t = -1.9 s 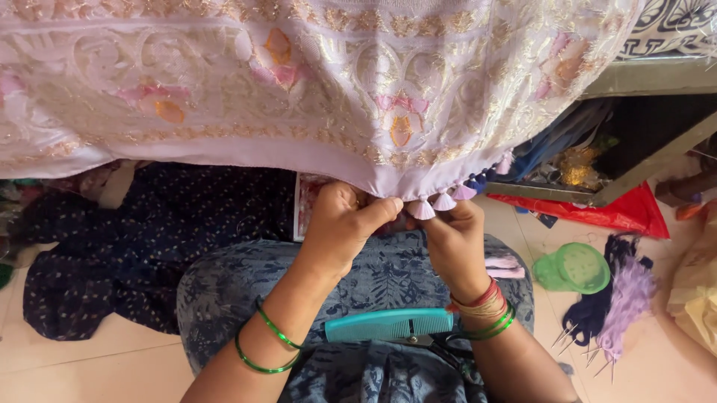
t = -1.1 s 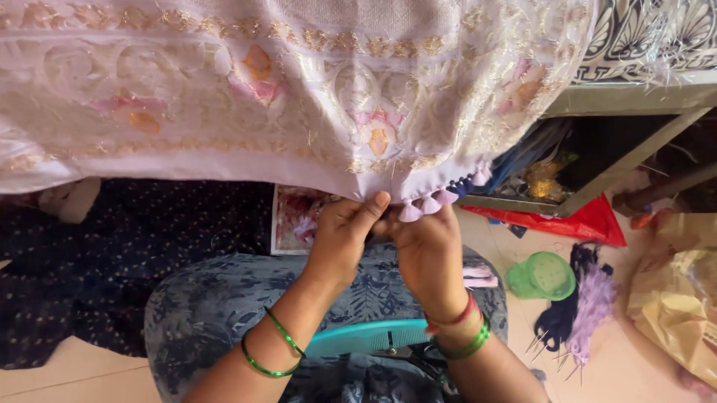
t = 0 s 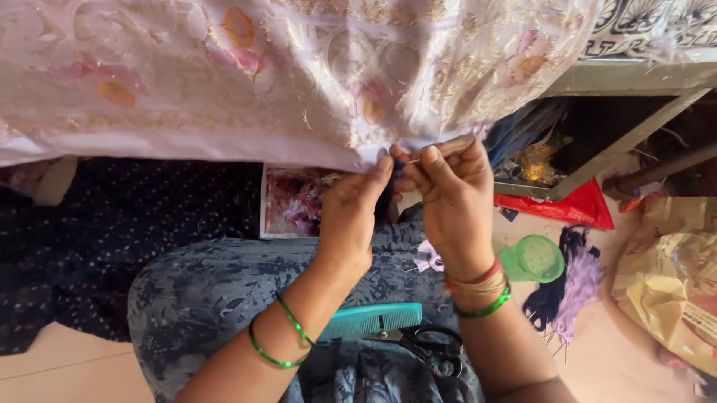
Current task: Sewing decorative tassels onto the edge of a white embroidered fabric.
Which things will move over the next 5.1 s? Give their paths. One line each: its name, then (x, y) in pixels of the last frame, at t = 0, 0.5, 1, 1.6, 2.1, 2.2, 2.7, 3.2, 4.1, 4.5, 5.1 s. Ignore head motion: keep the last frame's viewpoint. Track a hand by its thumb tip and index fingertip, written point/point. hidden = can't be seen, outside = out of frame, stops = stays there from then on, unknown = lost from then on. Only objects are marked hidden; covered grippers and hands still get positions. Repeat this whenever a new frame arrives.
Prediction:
teal plastic comb: (370, 320) (370, 320) (370, 320) (370, 320) (370, 320) (350, 317) (431, 213) (429, 196) (352, 315) stops
navy thread bundle with needle: (390, 185) (422, 141) (379, 226) (371, 207) (355, 206) (354, 203) (353, 223) (352, 219) (371, 226) (374, 218) (356, 212)
white embroidered fabric: (303, 78) (303, 79) (293, 83) (303, 81) (347, 127) (343, 123) (301, 69) (298, 73) (312, 68) (282, 66) (305, 73)
left hand: (383, 162)/(400, 174) (378, 166)/(392, 180) (379, 196)/(385, 184) (359, 189)/(360, 181) (375, 172)/(382, 163) (376, 166)/(381, 159) (375, 168)/(378, 166) (368, 175)/(372, 172) (380, 209)/(377, 194) (377, 195)/(386, 201) (363, 194)/(361, 183)
right hand: (436, 148)/(437, 151) (515, 77)/(534, 84) (431, 256)/(411, 262) (384, 180)/(372, 187) (364, 299)/(365, 289) (359, 330)/(359, 304) (430, 221)/(401, 198) (418, 202)/(401, 185) (390, 187)/(377, 195) (383, 209)/(373, 215) outside

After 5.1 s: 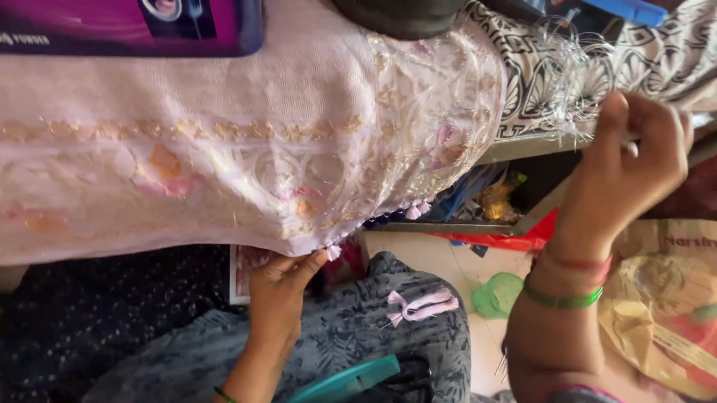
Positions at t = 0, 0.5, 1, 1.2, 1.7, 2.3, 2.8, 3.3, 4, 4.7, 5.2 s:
navy thread bundle with needle: (320, 274) (320, 270) (319, 265) (309, 263) (320, 265) (320, 272) (320, 274) (312, 281) (300, 292) (300, 278) (267, 272)
thin silver tying thread: (603, 114) (442, 214) (327, 286) (325, 288) (321, 292) (319, 298) (321, 301) (315, 306) (329, 251) (296, 249) (282, 240)
white embroidered fabric: (247, 151) (201, 168) (204, 134) (210, 143) (232, 161) (240, 177) (244, 179) (235, 178) (230, 170) (228, 157) (218, 158)
left hand: (323, 256)/(320, 244) (341, 246)/(340, 258) (316, 245)/(326, 247) (299, 239)/(306, 240) (307, 246)/(316, 246) (307, 251)/(321, 252) (309, 253)/(323, 257) (312, 255)/(323, 261) (310, 270)/(314, 280) (310, 260)/(304, 253) (286, 253)/(280, 244)
right hand: (629, 101)/(627, 107) (394, 173)/(378, 175) (341, 297)/(335, 293) (442, 247)/(439, 247) (463, 242)/(453, 259) (325, 292)/(332, 273) (331, 297)/(337, 268) (317, 317)/(320, 279) (356, 234)/(351, 225) (314, 237)/(268, 233) (277, 221)/(267, 220)

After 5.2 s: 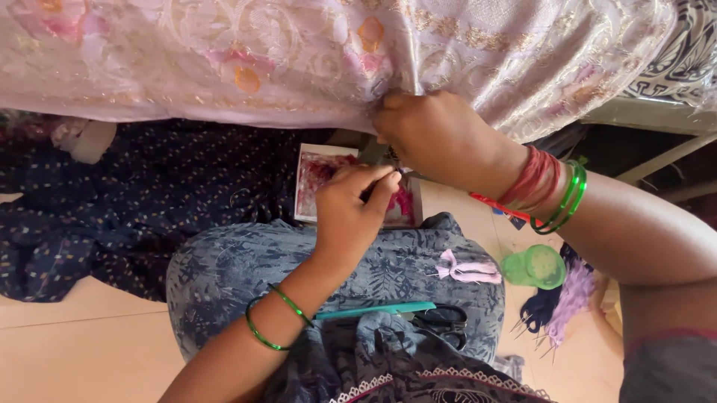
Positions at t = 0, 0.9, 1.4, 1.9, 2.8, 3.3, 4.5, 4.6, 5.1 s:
navy thread bundle with needle: (371, 190) (369, 195) (379, 191) (370, 194) (406, 194) (393, 192) (399, 199) (401, 198) (410, 195)
thin silver tying thread: (394, 163) (405, 183) (410, 182) (410, 186) (421, 183) (408, 182) (414, 194) (406, 186) (415, 194)
white embroidered fabric: (364, 65) (367, 72) (364, 73) (373, 73) (389, 72) (377, 77) (382, 73) (383, 77) (377, 74)
left hand: (394, 177)/(390, 167) (393, 189)/(393, 186) (402, 189)/(396, 189) (396, 192)/(395, 188) (418, 193)/(409, 188) (410, 192)/(401, 188) (408, 205)/(409, 201) (404, 201)/(401, 202) (407, 200)/(408, 198)
right hand: (394, 144)/(387, 140) (438, 197)/(418, 190) (406, 163)/(410, 155) (444, 216)/(423, 206) (430, 183)/(424, 184) (419, 184)/(416, 186) (432, 199)/(426, 177) (424, 202)/(421, 178) (430, 198)/(429, 183)

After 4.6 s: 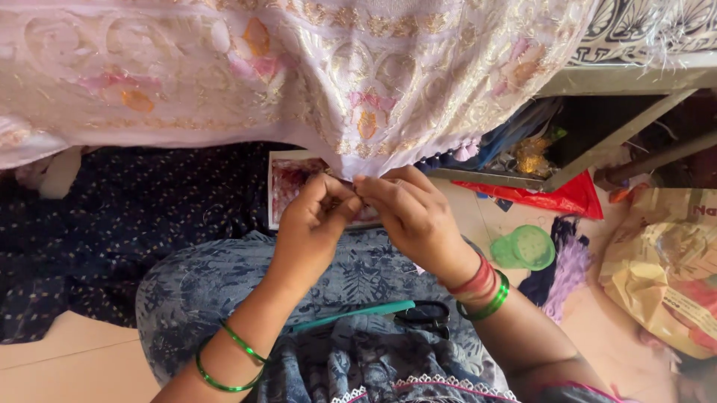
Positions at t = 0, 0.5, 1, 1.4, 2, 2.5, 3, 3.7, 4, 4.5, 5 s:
navy thread bundle with needle: (341, 202) (349, 198) (357, 193) (376, 200) stops
thin silver tying thread: (353, 187) (362, 195) (373, 192) (380, 188) (373, 182) (364, 182) (378, 178) (379, 180) (380, 181) (384, 190) (386, 187)
left hand: (356, 202)/(353, 203) (358, 201)/(359, 199) (379, 216)/(371, 206) (366, 189)/(382, 161) (351, 194)/(364, 169) (348, 172)/(340, 176) (371, 180)/(371, 169) (361, 177)/(352, 177) (375, 186)/(368, 185) (382, 196)/(377, 191) (361, 163)/(352, 171)
right hand: (371, 203)/(362, 178) (377, 197)/(372, 183) (400, 172)/(406, 167) (389, 195)/(389, 191) (387, 196)/(385, 188) (401, 197)/(377, 194) (391, 192)/(386, 180) (380, 183)/(366, 164) (401, 184)/(394, 172) (392, 208)/(394, 183) (413, 178)/(422, 179)

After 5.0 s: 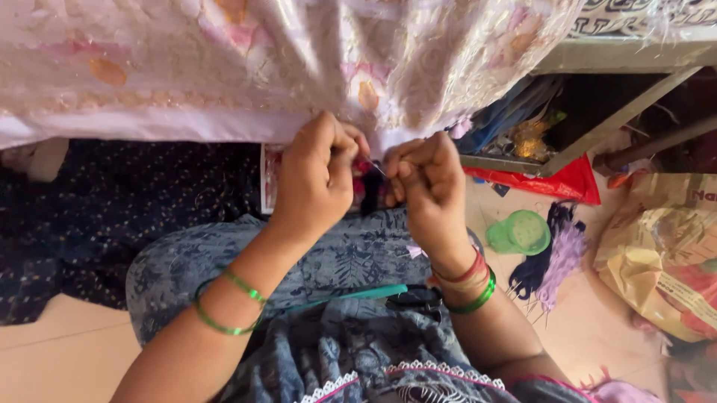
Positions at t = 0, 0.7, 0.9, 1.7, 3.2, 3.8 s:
black-handled scissors: (418, 300) (430, 308) (432, 309) (432, 225) (423, 150) (446, 212)
navy thread bundle with needle: (372, 190) (372, 190) (355, 138) (358, 141) (344, 163) (328, 170)
thin silver tying thread: (378, 167) (356, 158) (355, 130) (353, 139) hidden hidden
left hand: (351, 141)/(341, 150) (352, 174)/(345, 173) (351, 137)/(345, 141) (341, 147)/(335, 149) (353, 145)/(362, 143) (327, 154)/(336, 156)
right hand: (406, 158)/(415, 159) (422, 316)/(415, 299) (450, 333)/(443, 310) (455, 279)/(462, 270) (448, 202)/(462, 165) (459, 255)/(474, 239)

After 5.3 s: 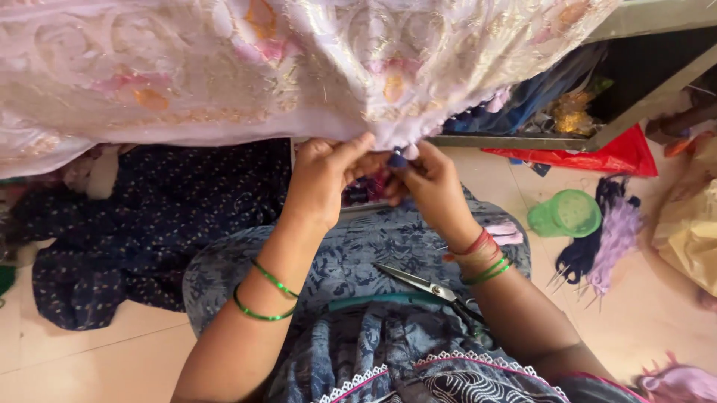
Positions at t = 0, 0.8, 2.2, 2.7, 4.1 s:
navy thread bundle with needle: (387, 179) (392, 185) (381, 168) (398, 131) (378, 174)
white embroidered fabric: (319, 69) (322, 79) (310, 81) (308, 75) (319, 51)
left hand: (366, 138)/(378, 142) (381, 170)/(390, 170) (376, 137)/(395, 153) (376, 149)/(387, 149) (372, 169)/(360, 149)
right hand: (395, 163)/(392, 159) (404, 172)/(400, 171) (426, 115)/(429, 117) (451, 99)/(462, 94) (383, 158)/(372, 172)

